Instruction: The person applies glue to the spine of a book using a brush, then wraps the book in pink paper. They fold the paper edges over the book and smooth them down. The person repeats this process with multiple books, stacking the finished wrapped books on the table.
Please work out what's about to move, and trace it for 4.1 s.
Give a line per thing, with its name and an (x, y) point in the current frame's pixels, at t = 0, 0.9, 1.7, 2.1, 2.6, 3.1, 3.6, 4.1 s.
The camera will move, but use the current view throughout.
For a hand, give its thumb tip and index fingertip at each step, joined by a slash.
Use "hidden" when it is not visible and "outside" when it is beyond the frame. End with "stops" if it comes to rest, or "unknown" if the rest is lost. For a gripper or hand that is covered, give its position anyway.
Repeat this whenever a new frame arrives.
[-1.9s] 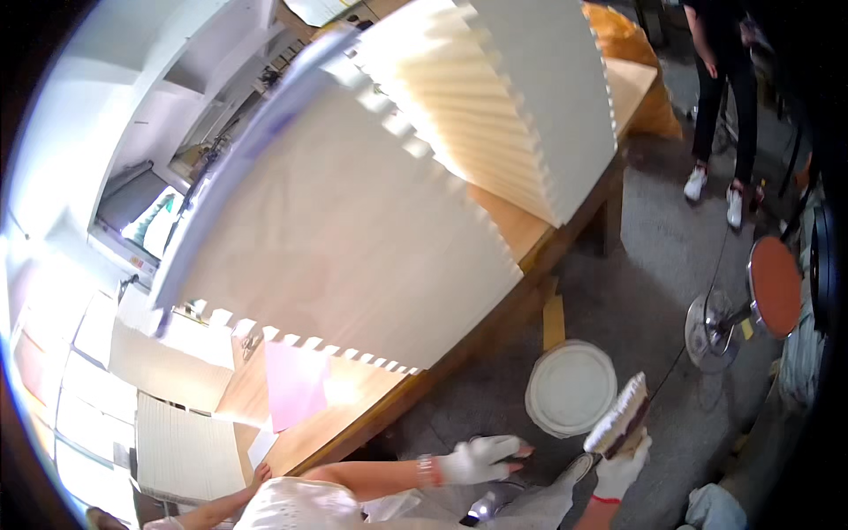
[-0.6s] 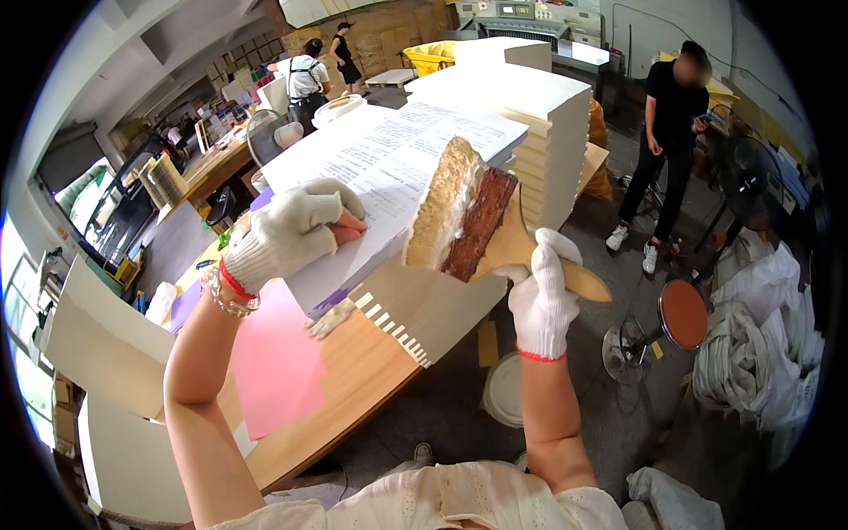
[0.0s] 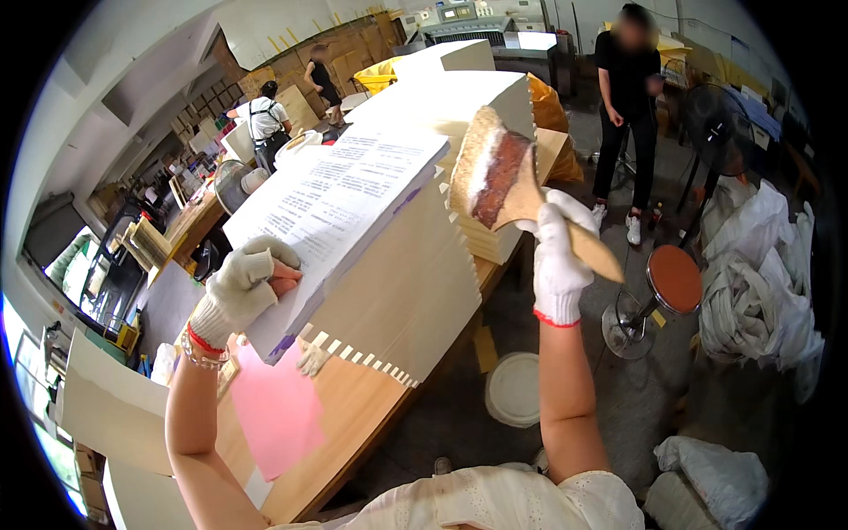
wide wooden glue brush: (510, 183) (438, 258) (363, 367) (338, 395) (354, 399) (392, 335) (486, 203) (494, 210)
left hand: (277, 286)/(289, 279) (265, 278)/(292, 271) (280, 264)/(304, 254) (280, 262)/(304, 253) (281, 261)/(306, 250) (265, 280)/(310, 257) (280, 289)/(307, 270) (263, 297)/(294, 285)
right hand: (544, 210)/(550, 192) (500, 277)/(494, 264) (409, 404)/(417, 382) (386, 428)/(390, 407) (397, 438)/(399, 421) (446, 345)/(453, 332) (523, 209)/(523, 200) (538, 193)/(536, 184)

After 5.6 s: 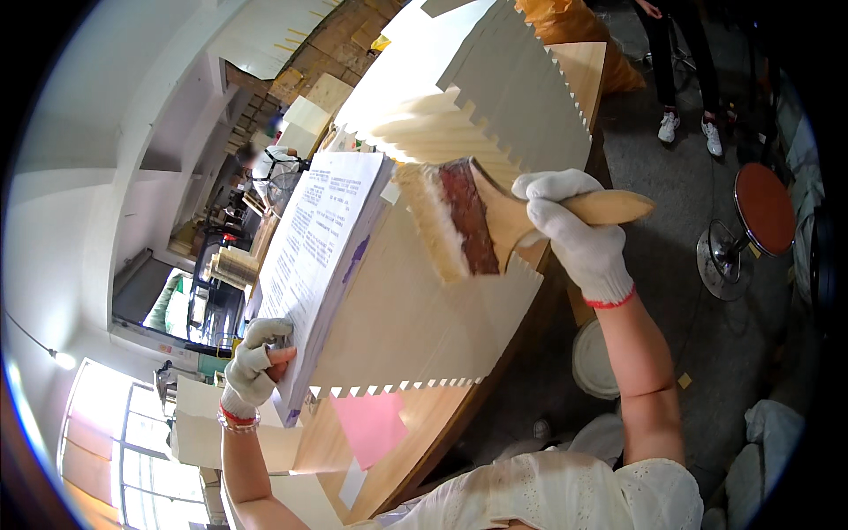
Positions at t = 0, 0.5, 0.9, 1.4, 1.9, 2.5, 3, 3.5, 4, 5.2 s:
wide wooden glue brush: (480, 217) (422, 299) (370, 415) (354, 458) (348, 474) (369, 407) (446, 300) (458, 245) (517, 198) (358, 432)
left hand: (278, 361)/(292, 354) (277, 355)/(295, 348) (273, 345)/(300, 334) (282, 336)/(312, 313) (281, 338)/(313, 316) (283, 349)/(300, 338) (283, 359)/(296, 349) (284, 359)/(296, 353) (281, 361)/(295, 353) (286, 343)/(307, 333)
right hand: (524, 219)/(525, 203) (510, 240)/(507, 228) (426, 401)/(429, 391) (417, 448)/(416, 437) (411, 455)/(409, 449) (458, 327)/(457, 324) (540, 181)/(534, 169) (511, 153)/(504, 142) (546, 132)/(543, 121) (418, 425)/(421, 414)

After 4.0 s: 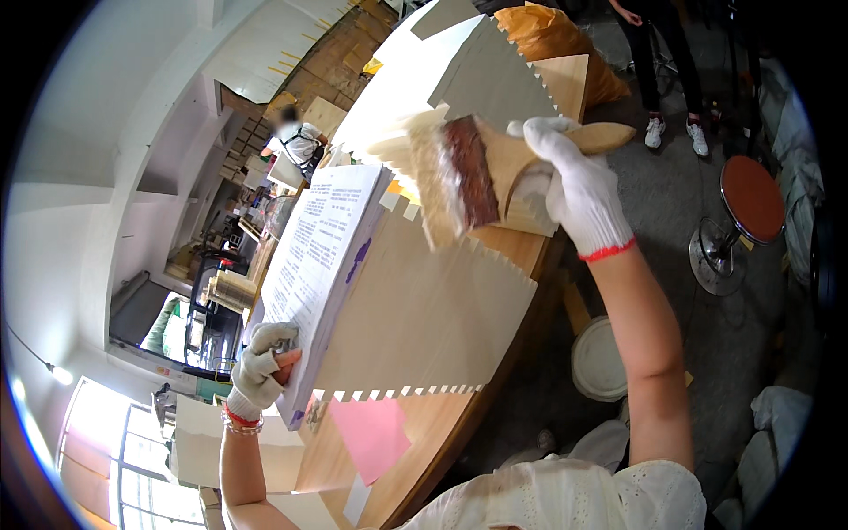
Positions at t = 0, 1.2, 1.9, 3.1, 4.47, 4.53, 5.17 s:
wide wooden glue brush: (481, 170) (370, 418) (355, 472) (436, 242) (611, 351) stops
left hand: (284, 367)/(299, 356) (289, 348)/(310, 336) (281, 344)/(313, 322) (287, 360)/(300, 354) (225, 337)/(242, 346) (231, 349)/(249, 360) (234, 386)/(263, 388)
right hand: (523, 138)/(520, 128) (419, 419)/(421, 409) (394, 473)/(396, 469) (496, 185)/(490, 183) (621, 363)/(627, 347) (631, 353)/(630, 351) (525, 175)/(513, 178)

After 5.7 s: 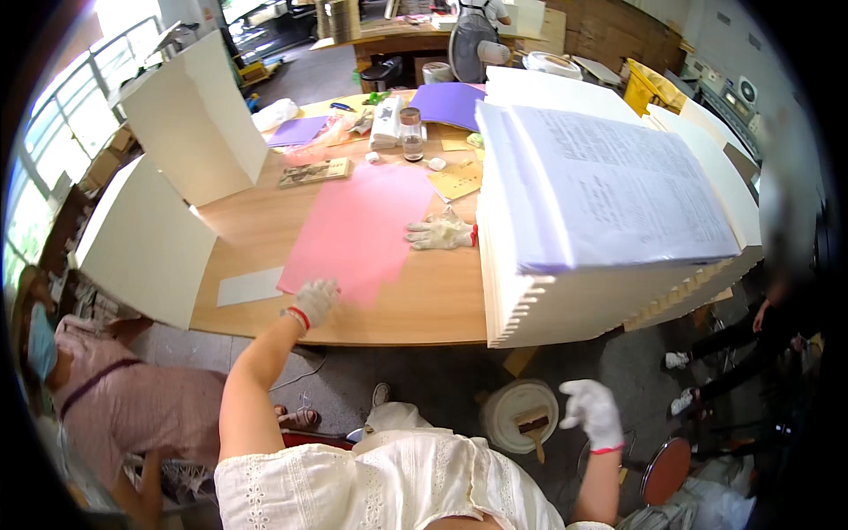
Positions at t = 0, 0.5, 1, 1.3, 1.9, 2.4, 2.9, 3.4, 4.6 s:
pink paper sheet: (342, 241) (355, 247) (370, 282) (361, 297) (361, 292) (355, 296) stops
printed white paper booklet: (612, 185) (612, 185) (612, 185) (612, 185) (612, 185) (612, 185) (612, 185) (626, 186) (633, 142)
left hand: (329, 302)/(336, 289) (344, 294)/(344, 291) (319, 331)/(321, 325) (304, 350)/(304, 347) (305, 357)/(308, 342) (311, 231)/(351, 215) (487, 120)/(507, 171) (497, 127)/(518, 177) (495, 79)/(510, 111)
right hand: (580, 394)/(567, 390) (416, 315)/(412, 323) (411, 320)/(418, 322) (408, 327)/(412, 324) (418, 326)/(433, 320) (685, 341)/(677, 340) (717, 201)/(706, 201) (712, 186)/(701, 180) (750, 212)/(736, 187)

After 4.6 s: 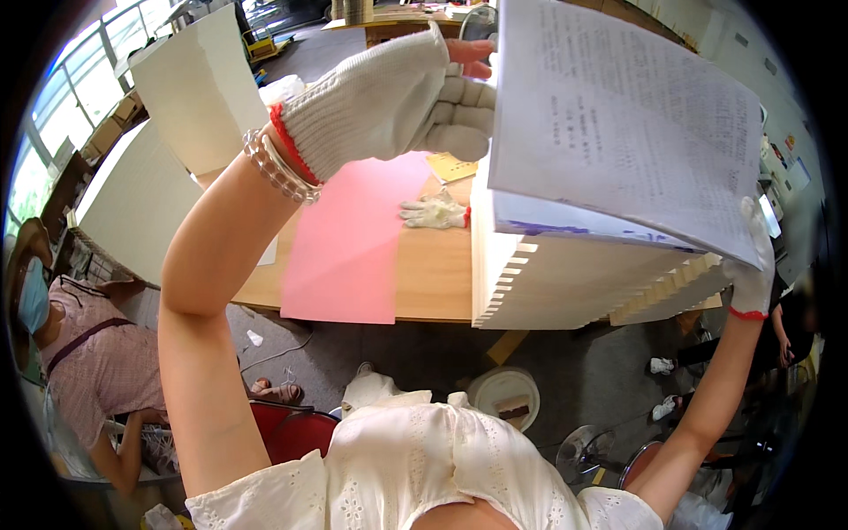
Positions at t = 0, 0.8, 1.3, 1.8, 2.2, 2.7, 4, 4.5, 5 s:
pink paper sheet: (342, 258) (342, 258) (342, 258) (342, 258) (337, 246) (335, 256) (358, 306) stops
printed white paper booklet: (629, 126) (355, 170) (368, 225) (379, 226) (430, 224) (415, 236) (387, 268) stops
left hand: (483, 49)/(500, 83) (263, 176)/(278, 170) (311, 231)/(317, 232) (308, 235)/(312, 231) (316, 323)/(317, 312) (368, 334)/(372, 306) (299, 272)/(309, 273) (324, 266)/(315, 272) (325, 271)/(317, 277)
right hand: (751, 215)/(738, 188) (449, 183)/(458, 173) (415, 230)/(416, 229) (429, 242)/(429, 238) (457, 274)/(463, 268) (449, 283)/(452, 282) (436, 284)/(434, 281) stops

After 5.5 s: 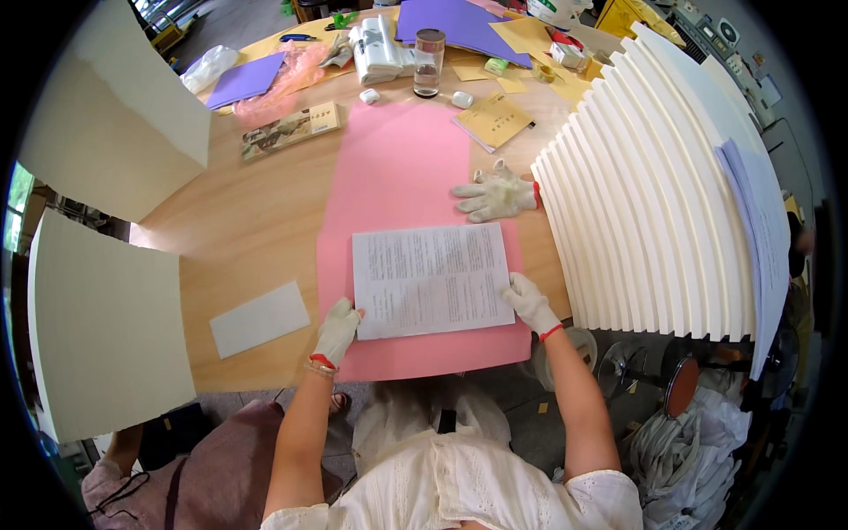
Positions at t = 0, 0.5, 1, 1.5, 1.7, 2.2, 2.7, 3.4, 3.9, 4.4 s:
left hand: (360, 311)/(349, 317) (360, 316)/(351, 322) (354, 319)/(345, 325) (354, 309)/(343, 318) (355, 306)/(341, 316) (340, 314)/(336, 305) (335, 314)/(339, 311) (354, 327)/(353, 317) (353, 314)/(358, 305) (386, 370)/(371, 351)
right hand: (500, 289)/(497, 284) (500, 292)/(497, 285) (500, 294)/(498, 287) (495, 288)/(494, 285) (495, 287)/(495, 282) (512, 293)/(510, 284) (511, 302)/(508, 295) (515, 300)/(515, 288) (515, 287)/(516, 291) (498, 335)/(506, 304)

